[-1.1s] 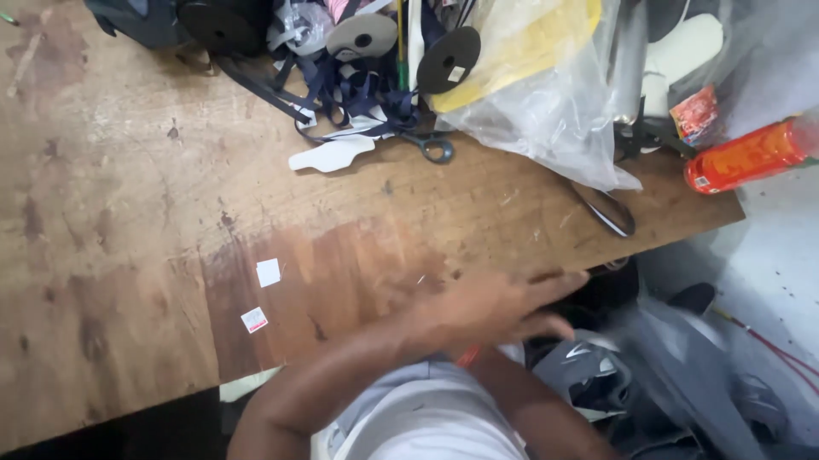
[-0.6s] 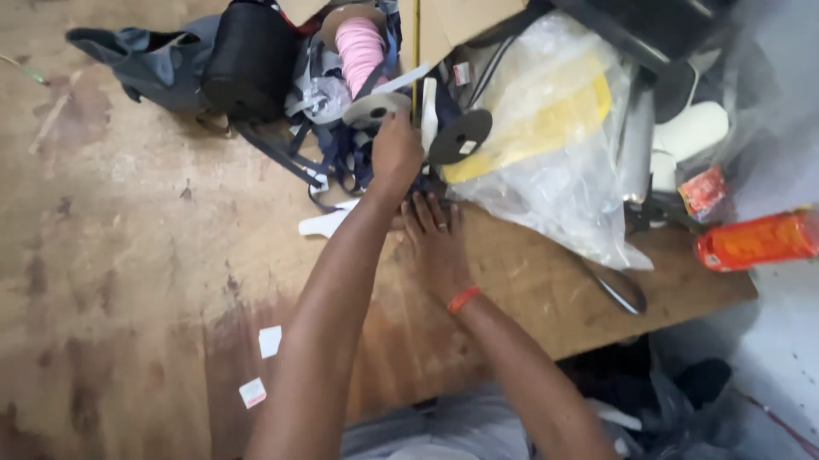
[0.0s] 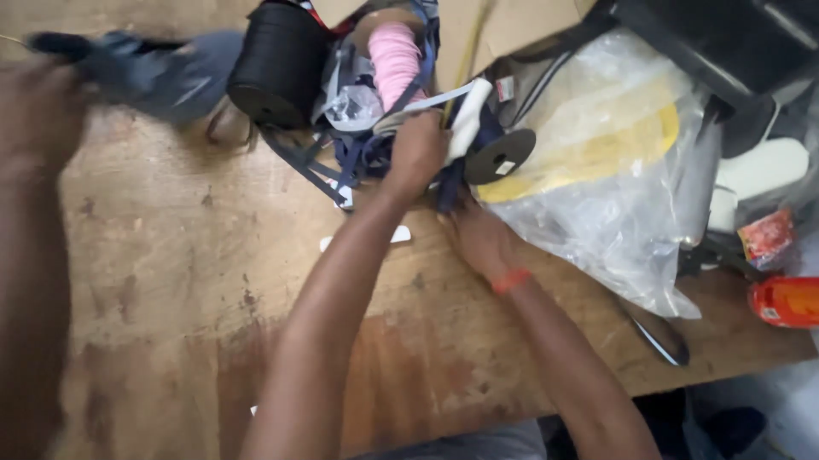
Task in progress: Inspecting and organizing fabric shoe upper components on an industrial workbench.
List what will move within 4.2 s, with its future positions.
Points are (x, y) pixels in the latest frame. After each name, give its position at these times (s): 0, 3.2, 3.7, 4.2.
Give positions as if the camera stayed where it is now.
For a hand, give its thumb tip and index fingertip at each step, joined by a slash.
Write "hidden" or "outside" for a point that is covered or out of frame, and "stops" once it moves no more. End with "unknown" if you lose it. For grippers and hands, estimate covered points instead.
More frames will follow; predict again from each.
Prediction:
grey fabric shoe upper: hidden hidden outside (161, 31)
left hand: (445, 134)/(437, 129) outside outside (147, 111)/(155, 121)

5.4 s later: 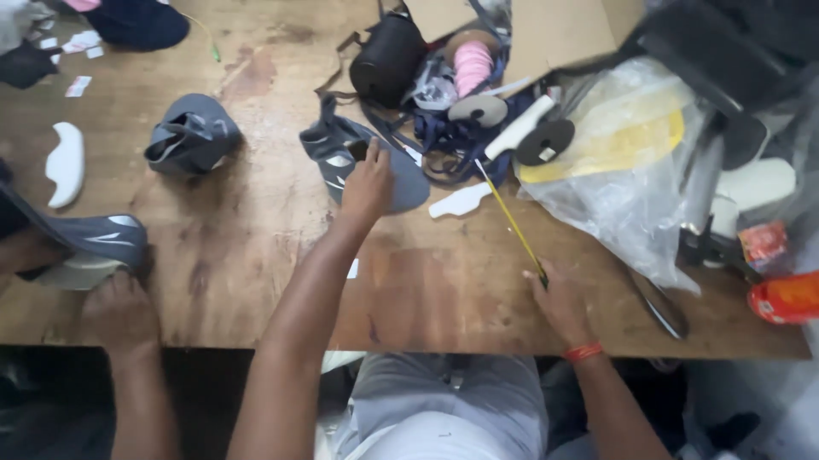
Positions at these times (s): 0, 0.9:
yellow screwdriver with green handle: (513, 224) (546, 195)
grey fabric shoe upper: (365, 164) (505, 311)
left hand: (395, 173)/(387, 157) (481, 307)/(478, 303)
right hand: (527, 270)/(538, 256) (531, 295)/(535, 257)

